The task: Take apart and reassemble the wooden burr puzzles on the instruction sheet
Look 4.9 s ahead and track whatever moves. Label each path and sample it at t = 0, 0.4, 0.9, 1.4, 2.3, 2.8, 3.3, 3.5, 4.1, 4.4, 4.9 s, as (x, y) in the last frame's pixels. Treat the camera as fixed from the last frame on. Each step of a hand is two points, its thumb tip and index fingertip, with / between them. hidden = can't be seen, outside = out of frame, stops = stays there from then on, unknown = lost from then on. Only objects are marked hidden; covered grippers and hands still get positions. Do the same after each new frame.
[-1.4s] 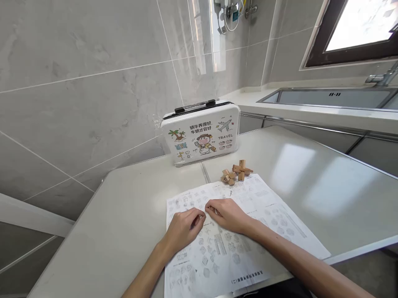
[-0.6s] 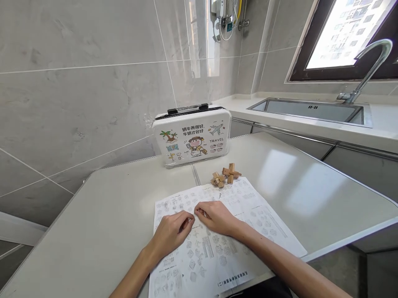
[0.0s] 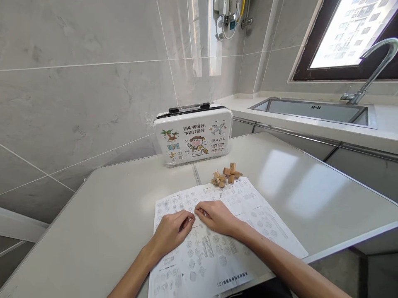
dark wooden cross burr puzzle: (232, 173) (232, 173) (230, 171) (230, 172) (200, 197) (189, 215) (190, 215) (191, 215) (193, 216) (194, 215) (195, 214)
left hand: (191, 221)/(193, 224) (191, 220)/(193, 223) (191, 220)/(193, 224) (190, 221)/(193, 223) (191, 220)/(185, 202) (197, 232)/(189, 199) (198, 232)/(190, 199) (199, 233)/(191, 200) (201, 238)/(193, 198) (193, 219)/(194, 199) (187, 212)/(195, 203)
right hand: (198, 212)/(196, 216) (211, 186)/(211, 184) (232, 173)/(235, 171) (232, 170)/(236, 173) (208, 193)/(214, 198) (198, 210)/(201, 212) (197, 209)/(199, 211) (197, 210)/(199, 212) (196, 213)/(196, 209) (196, 214)/(195, 206) (195, 239)/(192, 197)

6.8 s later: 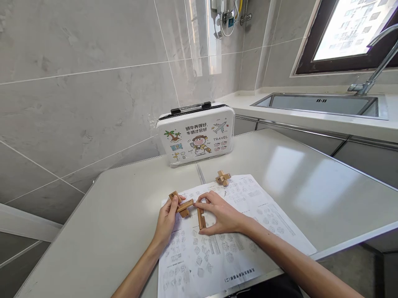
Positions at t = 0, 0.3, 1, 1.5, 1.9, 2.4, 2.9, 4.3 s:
dark wooden cross burr puzzle: (188, 208) (188, 209) (193, 207) (198, 213) (198, 209) (198, 209) (198, 209) (200, 215)
left hand: (177, 196)/(184, 201) (177, 196)/(184, 204) (185, 201)/(187, 206) (194, 207)/(193, 211) (191, 205)/(189, 209) (188, 204)/(187, 208) (188, 204)/(187, 208) (186, 204)/(183, 203)
right hand: (201, 236)/(192, 207) (201, 235)/(192, 209) (200, 236)/(193, 201) (201, 231)/(193, 196) (202, 227)/(197, 194) (203, 225)/(197, 193) (205, 224)/(197, 193) (205, 235)/(197, 200)

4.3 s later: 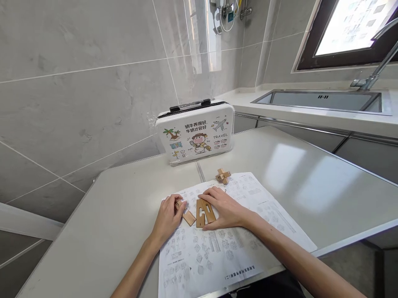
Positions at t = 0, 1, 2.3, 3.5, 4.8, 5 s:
dark wooden cross burr puzzle: (200, 214) (197, 216) (196, 219) (173, 200) (166, 199) (166, 199)
light wooden burr puzzle: (223, 176) (223, 176) (223, 176) (223, 176) (217, 179) (212, 178)
left hand: (186, 202)/(183, 202) (191, 209)/(193, 202) (204, 231)/(202, 205) (183, 203)/(173, 188) (194, 215)/(196, 216) (193, 211)/(194, 212)
right hand: (205, 232)/(197, 198) (202, 235)/(195, 198) (204, 213)/(193, 201) (207, 204)/(200, 199) (215, 189)/(212, 179) (211, 192)/(206, 184)

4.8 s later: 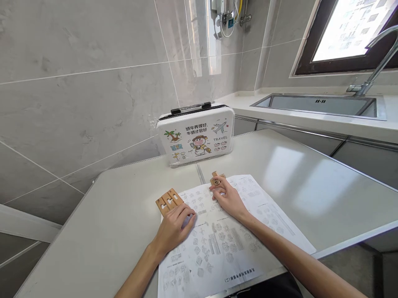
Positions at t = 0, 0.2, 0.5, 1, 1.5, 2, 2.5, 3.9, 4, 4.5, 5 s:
light wooden burr puzzle: (217, 181) (212, 180) (199, 195) (189, 203) (196, 212) (195, 210) (194, 207) (193, 205) (193, 205) (194, 207) (197, 207)
left hand: (194, 217)/(196, 218) (193, 213)/(194, 214) (188, 206)/(191, 196) (191, 212)/(188, 193) (199, 229)/(192, 200) (201, 221)/(193, 201) (197, 214)/(189, 198) (194, 213)/(188, 196) (195, 213)/(189, 196) (197, 214)/(189, 196) (192, 212)/(188, 196)
right hand: (215, 191)/(212, 181) (212, 194)/(207, 186) (205, 216)/(195, 211) (198, 218)/(195, 208) (197, 223)/(203, 221) (203, 216)/(201, 210) (203, 214)/(198, 204) (204, 206)/(199, 203) (204, 207)/(199, 204) (202, 204)/(202, 206) (206, 193)/(207, 198)

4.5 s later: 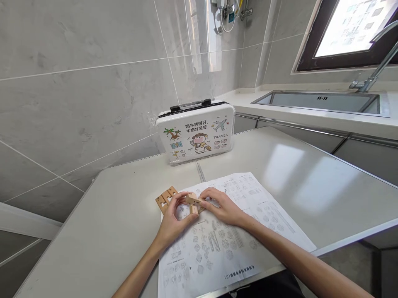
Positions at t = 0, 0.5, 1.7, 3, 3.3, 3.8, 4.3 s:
light wooden burr puzzle: (193, 204) (197, 205) (196, 212) (185, 224) (180, 224) (177, 221) (177, 221)
left hand: (197, 212)/(189, 194) (192, 210)/(188, 194) (200, 219)/(197, 200) (190, 226)/(193, 221) (185, 228)/(191, 222) (157, 194)/(163, 192) (154, 194)/(157, 191)
right hand: (201, 201)/(201, 204) (205, 191)/(207, 196) (208, 204)/(216, 207) (203, 208)/(208, 213) stops

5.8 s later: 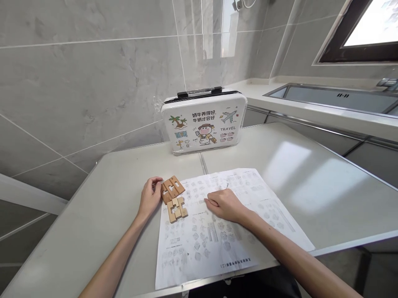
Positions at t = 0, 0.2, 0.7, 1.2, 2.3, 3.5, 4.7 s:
left hand: (160, 182)/(162, 180) (160, 182)/(162, 181) (160, 182)/(163, 181) (171, 184)/(175, 183) (174, 186)/(178, 185) (167, 184)/(171, 183) (177, 190)/(167, 177)

